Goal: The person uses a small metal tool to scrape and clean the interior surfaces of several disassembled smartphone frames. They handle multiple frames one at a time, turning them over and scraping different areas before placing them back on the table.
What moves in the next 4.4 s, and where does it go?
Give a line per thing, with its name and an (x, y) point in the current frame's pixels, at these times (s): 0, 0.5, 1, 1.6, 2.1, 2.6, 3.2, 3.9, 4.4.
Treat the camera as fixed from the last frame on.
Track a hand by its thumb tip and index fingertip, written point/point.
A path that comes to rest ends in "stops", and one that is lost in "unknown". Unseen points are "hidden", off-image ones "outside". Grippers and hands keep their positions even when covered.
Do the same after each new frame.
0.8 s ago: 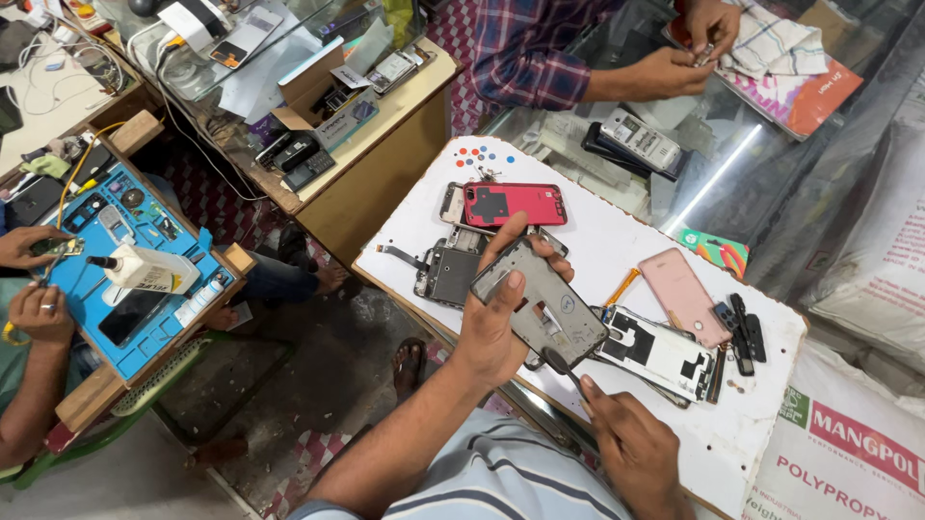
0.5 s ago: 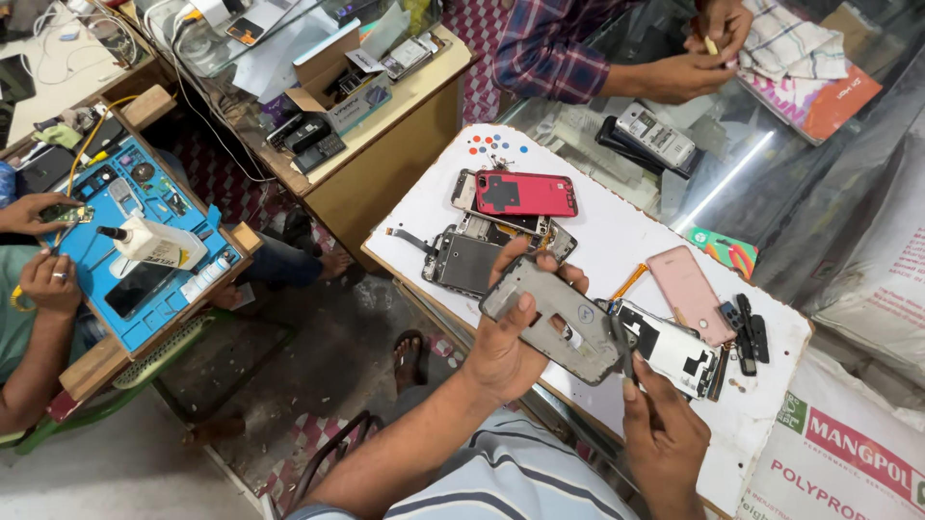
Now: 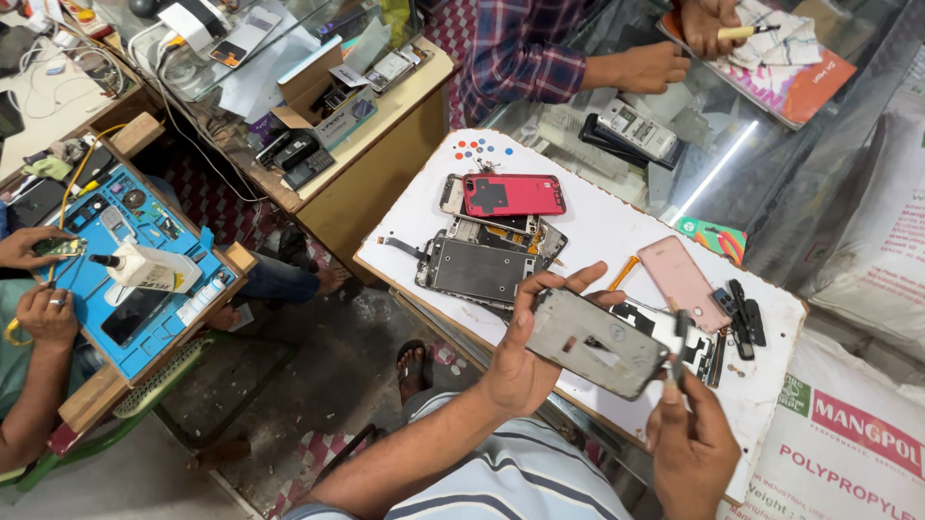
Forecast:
gray smartphone frame: (596, 344) (645, 375) (662, 383) (649, 328) (643, 315) (652, 332) (607, 329) (600, 338) (615, 323)
small black cleaning brush: (679, 364) (734, 363) (741, 352) (700, 356) (689, 345) (690, 322) (655, 313) (643, 319) (649, 331)
left hand: (527, 311)/(562, 281) (604, 359)/(637, 358) (636, 388)/(683, 352) (632, 322)/(666, 322) (621, 304)/(653, 303) (638, 315)/(660, 315) (607, 296)/(601, 314) (590, 302)/(584, 317) (595, 304)/(609, 292)
right hand: (666, 391)/(671, 369) (715, 379)/(730, 361) (728, 367)/(749, 344) (690, 375)/(698, 338) (677, 368)/(670, 333) (696, 360)/(693, 331) (659, 363)/(656, 317) (651, 369)/(650, 317) (644, 359)/(656, 320)

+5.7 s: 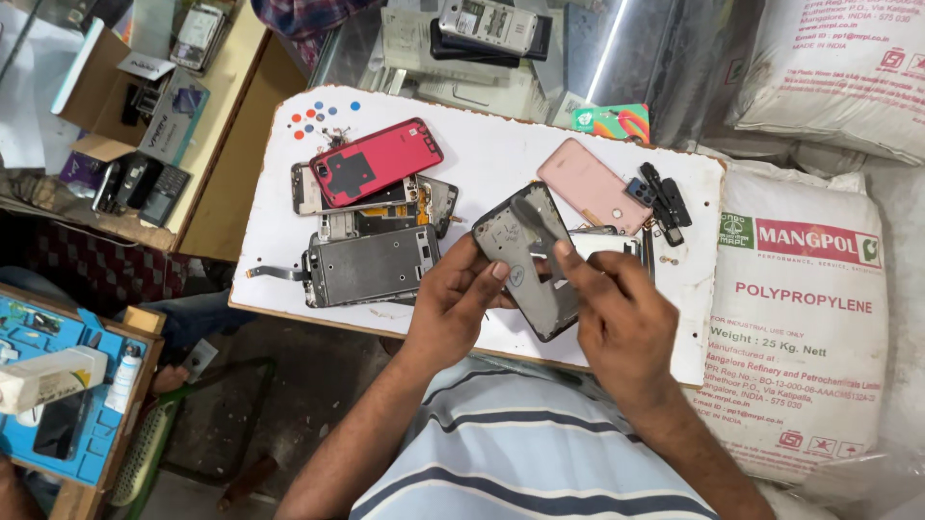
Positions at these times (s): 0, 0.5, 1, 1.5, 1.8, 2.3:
gray smartphone frame: (532, 260) (531, 262) (540, 270) (536, 273) (546, 272) (497, 270)
small black cleaning brush: (552, 243) (569, 251) (554, 273) (638, 246) (590, 277) (519, 262)
left hand: (500, 266)/(512, 239) (501, 265)/(508, 257) (514, 272)/(512, 272) (509, 274)/(511, 257) (520, 274)/(514, 256) (474, 290)/(447, 253)
right hand: (583, 287)/(559, 245) (594, 284)/(567, 243) (595, 298)/(566, 262) (634, 271)/(651, 234) (546, 337)/(591, 258) (520, 330)/(521, 250)

